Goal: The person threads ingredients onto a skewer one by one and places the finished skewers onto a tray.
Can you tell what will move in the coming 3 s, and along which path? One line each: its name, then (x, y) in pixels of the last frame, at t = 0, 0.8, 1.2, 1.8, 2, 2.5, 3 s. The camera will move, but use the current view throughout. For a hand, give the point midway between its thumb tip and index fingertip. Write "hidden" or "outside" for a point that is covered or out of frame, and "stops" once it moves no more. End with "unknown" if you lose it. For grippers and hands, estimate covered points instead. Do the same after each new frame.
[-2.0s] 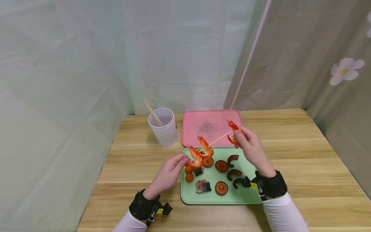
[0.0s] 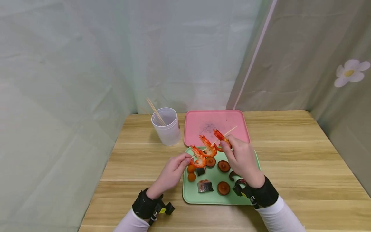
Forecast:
wooden skewer with shrimp: (212, 145) (211, 145) (203, 128) (192, 131) stops
orange shrimp: (221, 140) (221, 140) (209, 121) (195, 122) stops
left hand: (186, 161) (186, 159) (187, 147) (188, 140) (188, 141) (189, 139) (189, 143)
right hand: (216, 145) (218, 141) (231, 134) (229, 136) (229, 136) stops

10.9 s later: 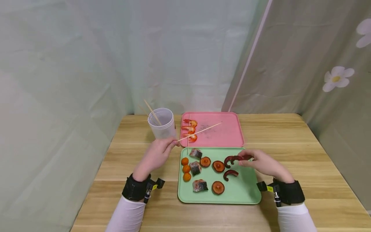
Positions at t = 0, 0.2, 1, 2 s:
wooden skewer: (199, 132) (199, 131) (206, 137) (207, 137)
dark red octopus tentacle: (238, 158) (233, 137) (234, 124) (225, 125)
left hand: (172, 144) (171, 144) (176, 150) (178, 150)
right hand: (231, 162) (228, 144) (227, 125) (221, 136)

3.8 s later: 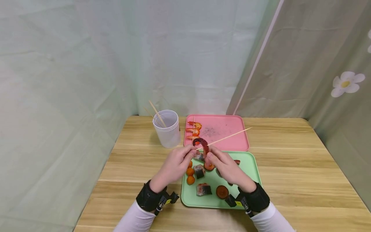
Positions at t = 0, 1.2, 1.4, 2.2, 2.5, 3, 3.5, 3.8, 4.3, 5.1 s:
wooden skewer: (222, 139) (212, 128) (212, 129) (211, 129) (214, 135) (215, 138) stops
dark red octopus tentacle: (202, 142) (192, 135) (191, 135) (190, 135) (193, 138) (195, 140) stops
dark red octopus tentacle: hidden (233, 178) (234, 179) (238, 134) (243, 127) (244, 125) (242, 125) (242, 125) (238, 125) (222, 131)
left hand: (191, 153) (182, 147) (181, 147) (180, 147) (182, 149) stops
right hand: (199, 155) (231, 181) (232, 183) (232, 142) (238, 134) (243, 134) (241, 134) (242, 135) (235, 136) (217, 142)

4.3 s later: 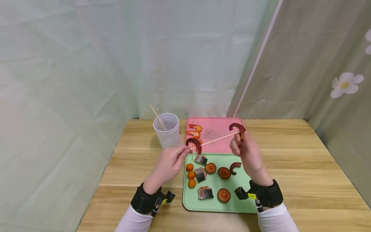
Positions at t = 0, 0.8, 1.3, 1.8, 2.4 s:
dark red octopus tentacle: (239, 127) (223, 133) (212, 139) stops
right hand: (237, 138) (218, 144) (205, 150) (206, 150) (230, 138)

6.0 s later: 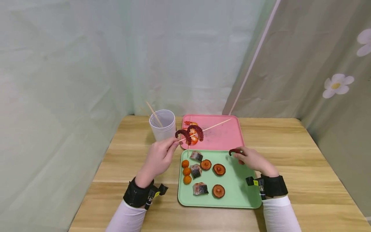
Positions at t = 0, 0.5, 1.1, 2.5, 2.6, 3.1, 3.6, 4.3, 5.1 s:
wooden skewer: (205, 130) (205, 131) (211, 136) (214, 139) (214, 139) (213, 139) (212, 139) (212, 141) (216, 145)
dark red octopus tentacle: (185, 133) (186, 134) (191, 137) (195, 140) (195, 140) (193, 139) (192, 140) (190, 141) (194, 146)
dark red octopus tentacle: (198, 130) (199, 130) (204, 134) (207, 137) (207, 137) (206, 138) (205, 138) (204, 140) (207, 144)
dark red octopus tentacle: (235, 151) (235, 136) (245, 127) (242, 128) (242, 128) (238, 128) (235, 129) (230, 133) (221, 141)
left hand: (173, 144) (174, 144) (179, 147) (182, 150) (182, 150) (181, 149) (179, 146) (176, 147) (181, 150)
right hand: (229, 157) (232, 141) (240, 133) (240, 138) (240, 138) (233, 141) (230, 141) (224, 148) (217, 153)

